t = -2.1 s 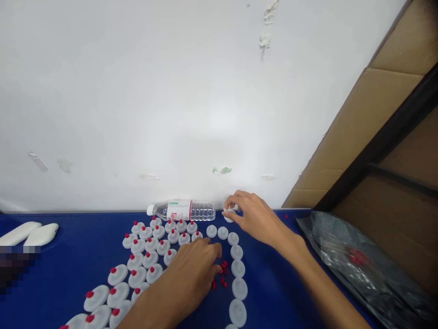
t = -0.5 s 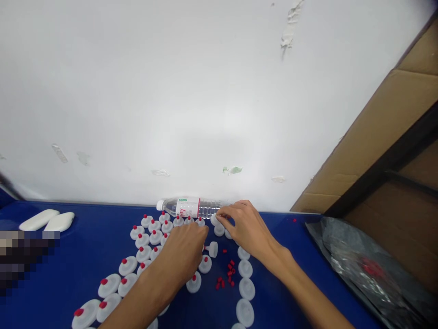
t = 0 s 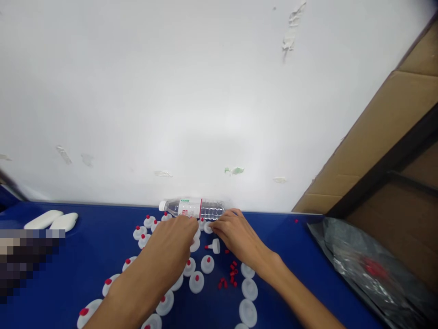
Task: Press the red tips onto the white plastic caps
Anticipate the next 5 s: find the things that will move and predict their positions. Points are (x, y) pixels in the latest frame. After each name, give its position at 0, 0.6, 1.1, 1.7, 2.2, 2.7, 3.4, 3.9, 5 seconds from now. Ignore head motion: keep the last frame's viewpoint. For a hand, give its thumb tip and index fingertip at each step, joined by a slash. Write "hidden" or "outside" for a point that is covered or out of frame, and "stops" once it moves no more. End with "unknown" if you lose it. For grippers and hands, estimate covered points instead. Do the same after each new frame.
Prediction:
white plastic cap: (194, 242) (192, 243) (212, 230) (229, 226) (283, 192) (257, 209) (240, 245) (209, 252) hidden
white plastic cap: (215, 246) (215, 246) (215, 246) (215, 246) (215, 246) (214, 247) (214, 249) (190, 220) (236, 243)
left hand: (185, 237)/(188, 241) (185, 235)/(184, 246) (202, 224)/(197, 234) (220, 217)/(211, 246) (236, 228)/(216, 259) (226, 266)/(233, 270) (205, 245)/(209, 249) (188, 216)/(179, 224) (234, 229)/(224, 253)
right hand: (213, 228)/(210, 233) (212, 232)/(209, 236) (205, 241)/(195, 223) (218, 237)/(215, 224) (267, 196)/(266, 184) (248, 217)/(245, 205) (234, 242)/(240, 249) (212, 249)/(213, 245) (230, 260)/(224, 260)

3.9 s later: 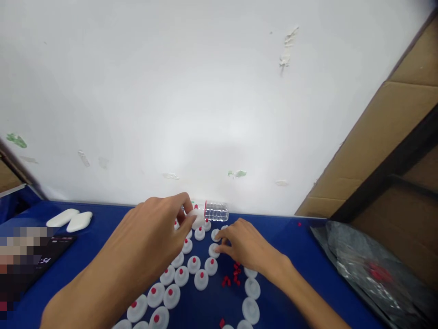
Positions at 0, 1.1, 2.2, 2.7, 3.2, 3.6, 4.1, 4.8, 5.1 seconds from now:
white plastic cap: (197, 218) (240, 238) (251, 212) (231, 239) (213, 264) stops
white plastic cap: (211, 266) hidden hidden (197, 251) (199, 252) (221, 238) (230, 228) (252, 205) (243, 228)
left hand: (195, 214)/(187, 221) (237, 225)/(228, 248) (222, 259)/(217, 255) (189, 242)/(188, 254) (176, 250)/(191, 255) (195, 241)/(211, 239) (206, 232)/(220, 231) (231, 258)/(228, 266) (216, 254)/(212, 260)
right hand: (216, 247)/(217, 245) (234, 252)/(228, 253) (251, 217)/(244, 212) (229, 236)/(230, 238) (218, 264)/(213, 263) (219, 244)/(214, 219) (224, 237)/(223, 231) (244, 210)/(243, 208) (236, 231)/(242, 230)

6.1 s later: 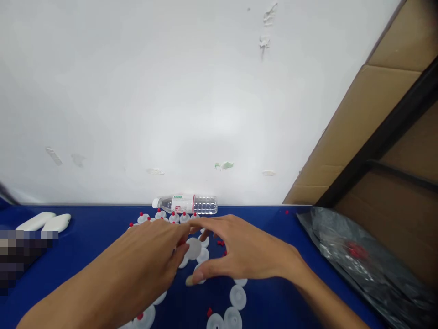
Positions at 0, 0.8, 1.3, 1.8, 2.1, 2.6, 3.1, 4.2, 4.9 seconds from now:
white plastic cap: (194, 248) (239, 204) (236, 223) (235, 226) (210, 283) (200, 295) (201, 295) (202, 299) (202, 299)
white plastic cap: (182, 258) (182, 258) (182, 258) (182, 258) (182, 258) (182, 258) (184, 258) (219, 215) (235, 200)
right hand: (192, 276)/(183, 230) (229, 211)/(230, 202) (221, 233)/(231, 228) (222, 237)/(231, 234) (209, 290)/(212, 287) (206, 303)/(198, 292) (216, 310)/(208, 305) (216, 226)/(212, 211) (234, 209)/(227, 196)

